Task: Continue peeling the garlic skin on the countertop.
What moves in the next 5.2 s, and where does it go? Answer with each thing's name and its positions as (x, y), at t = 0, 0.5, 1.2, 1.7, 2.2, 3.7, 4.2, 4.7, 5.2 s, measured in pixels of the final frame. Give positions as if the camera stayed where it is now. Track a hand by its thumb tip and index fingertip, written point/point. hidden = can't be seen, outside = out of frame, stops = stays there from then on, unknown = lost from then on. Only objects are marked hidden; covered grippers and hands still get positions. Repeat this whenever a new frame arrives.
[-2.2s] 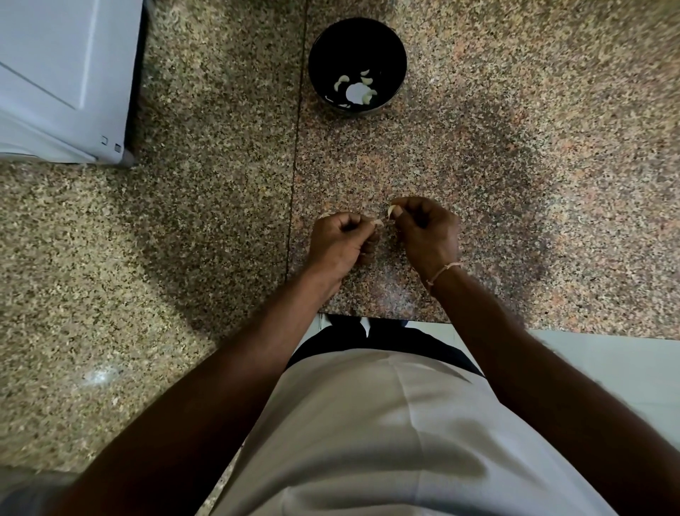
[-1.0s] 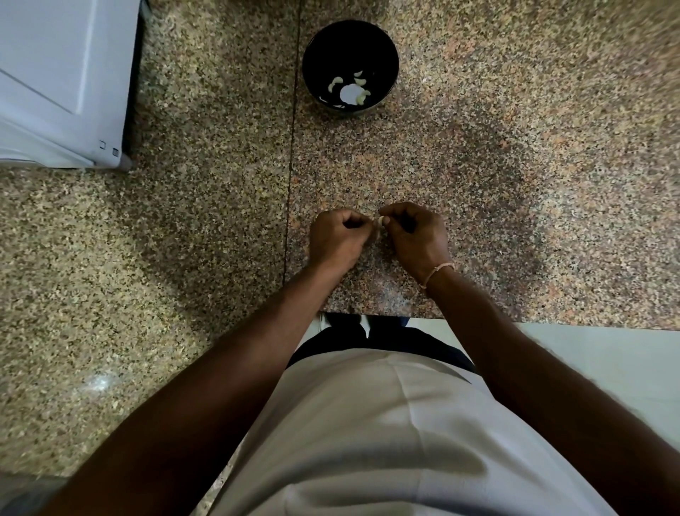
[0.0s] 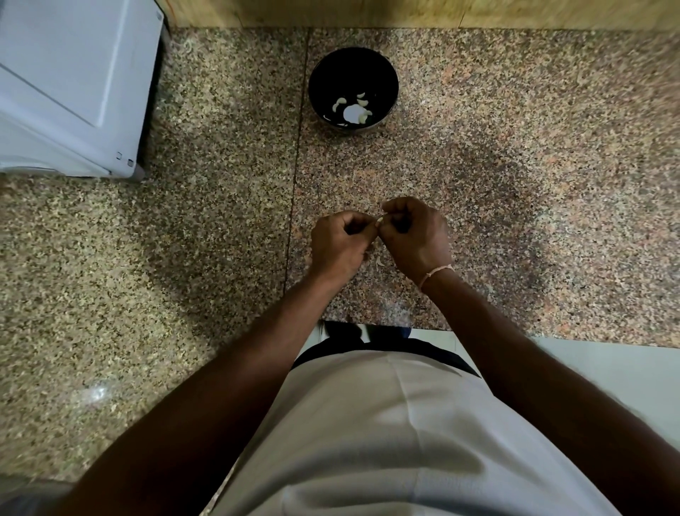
small garlic clove: (379, 221) (382, 215) (385, 217) (382, 212) (382, 212) (354, 224) (359, 219) (363, 213) (367, 220)
left hand: (376, 227)/(376, 226) (376, 220)/(377, 220) (383, 220)/(380, 218) (377, 217)/(379, 216) (380, 217)/(377, 213) (350, 226)/(353, 224) (355, 222)/(356, 218) (359, 213)/(359, 210) (362, 219)/(364, 212)
right hand: (389, 223)/(386, 209) (391, 219)/(390, 208) (390, 219)/(393, 229) (386, 214)/(394, 225) (387, 217)/(391, 227) (379, 228)/(376, 229) (367, 224)/(367, 223) (370, 216)/(372, 218) (370, 219)/(375, 224)

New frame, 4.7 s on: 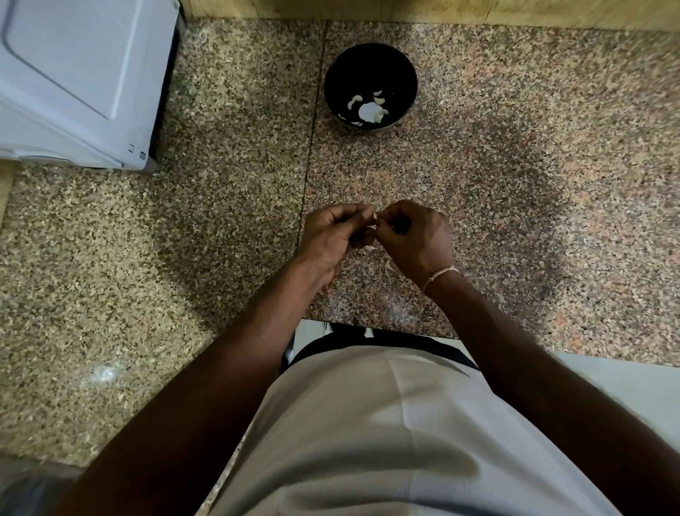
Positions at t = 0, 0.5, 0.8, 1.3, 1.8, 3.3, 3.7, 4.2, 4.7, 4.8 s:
small garlic clove: (375, 217) (378, 224) (377, 223) (379, 223) (379, 223) (366, 235) (378, 232) (402, 231) (408, 233) (408, 234)
left hand: (370, 217)/(371, 213) (373, 223)/(375, 216) (373, 221)/(376, 214) (372, 226)/(377, 219) (374, 226)/(376, 219) (362, 242)/(361, 236) (374, 237)/(372, 231) (383, 238)/(368, 245) (392, 229)/(377, 248) (387, 225)/(383, 242)
right hand: (381, 221)/(383, 223) (381, 224)/(387, 229) (381, 221)/(387, 229) (389, 221)/(391, 227) (387, 218)/(391, 221) (399, 240)/(388, 241) (387, 234)/(381, 217) (408, 235)/(407, 227) (416, 239)/(417, 224) (417, 239)/(416, 224)

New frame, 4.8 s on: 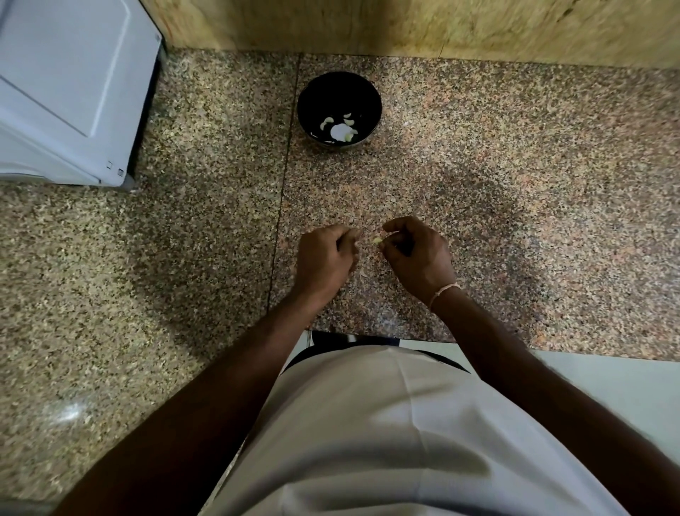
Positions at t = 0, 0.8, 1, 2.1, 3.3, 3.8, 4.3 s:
small garlic clove: (378, 240) (371, 234) (369, 236) (363, 238) (319, 209) stops
left hand: (358, 232)/(355, 248) (359, 231)/(347, 246) (355, 234)/(358, 225) (350, 244)/(349, 237) (299, 229)/(303, 231) (336, 261)/(341, 249) (324, 267)/(333, 252)
right hand: (387, 244)/(385, 230) (381, 239)/(380, 224) (377, 240)/(377, 222) (362, 242)/(355, 231) (331, 206)/(332, 210) (374, 268)/(373, 268) (373, 261)/(366, 247)

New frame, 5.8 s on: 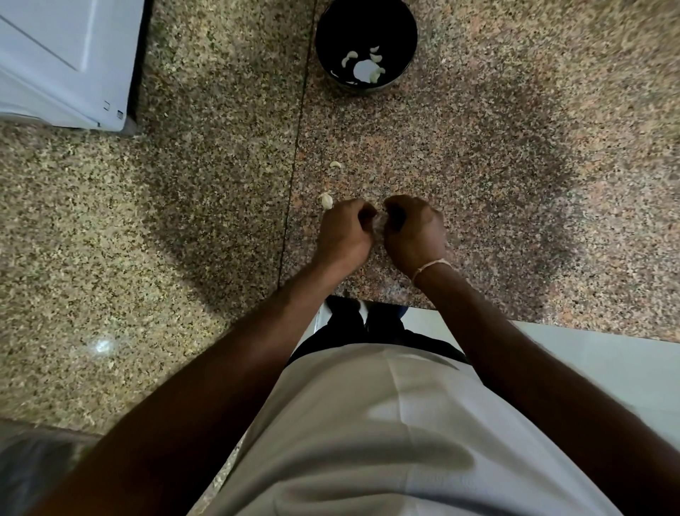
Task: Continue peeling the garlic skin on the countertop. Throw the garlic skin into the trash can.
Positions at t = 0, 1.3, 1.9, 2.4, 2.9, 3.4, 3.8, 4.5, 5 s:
garlic skin scraps: (380, 211) (417, 208) (439, 205) (443, 208) (448, 208) (439, 211) (431, 208) (320, 403) outside
left hand: (368, 227)/(372, 215) (366, 234)/(370, 225) (396, 213)/(398, 212) (410, 224)/(405, 221) (405, 216)/(407, 215) (390, 213)/(386, 221) (399, 216)/(400, 222) (312, 447)/(317, 453) outside
right hand: (396, 214)/(388, 207) (418, 211)/(420, 205) (439, 213)/(447, 208) (442, 217)/(450, 210) (444, 220)/(460, 214) (437, 219)/(449, 214) (432, 218)/(439, 209) (328, 420)/(317, 420) outside

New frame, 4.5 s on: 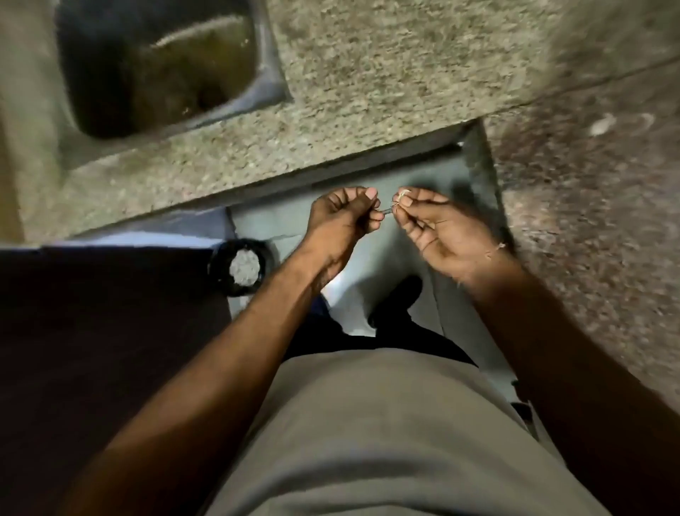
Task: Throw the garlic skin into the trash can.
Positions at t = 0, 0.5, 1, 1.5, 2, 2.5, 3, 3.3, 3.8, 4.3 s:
garlic skin scraps: (402, 196) (173, 289) (199, 292) (225, 280) (226, 281) hidden hidden hidden hidden hidden
left hand: (361, 204)/(363, 208) (153, 310)/(155, 314) (194, 305)/(198, 304) (225, 287)/(218, 283) (217, 287)/(215, 284) (217, 287)/(216, 280) (218, 288)/(218, 280) (217, 288)/(217, 280) (216, 287)/(213, 279) (208, 281)/(210, 282)
right hand: (391, 208)/(390, 197) (178, 293)/(169, 287) (203, 295)/(196, 291) (228, 278)/(222, 276) (224, 270)/(217, 270) (221, 281)/(216, 279) (224, 277)/(219, 279) (222, 274)/(218, 276) (220, 280)/(215, 278) (208, 272)/(217, 278)

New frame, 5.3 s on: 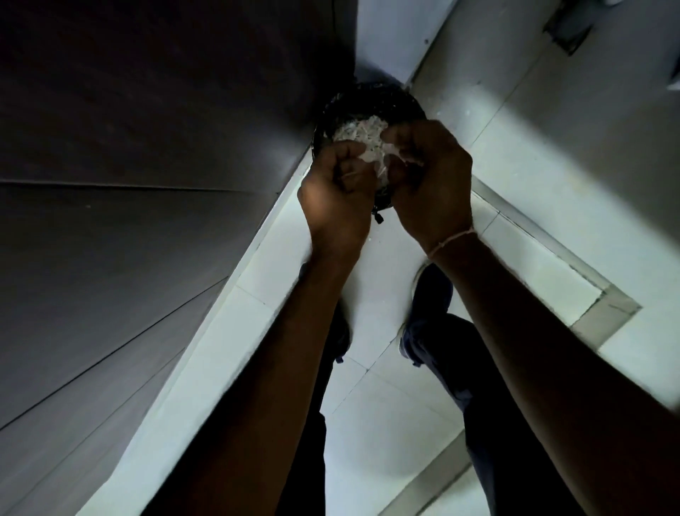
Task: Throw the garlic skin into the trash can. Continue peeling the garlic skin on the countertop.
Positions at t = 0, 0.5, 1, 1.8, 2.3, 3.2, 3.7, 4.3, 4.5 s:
left hand: (358, 174)/(359, 168) (632, 204)/(637, 97) unknown
right hand: (400, 146)/(393, 140) outside unknown

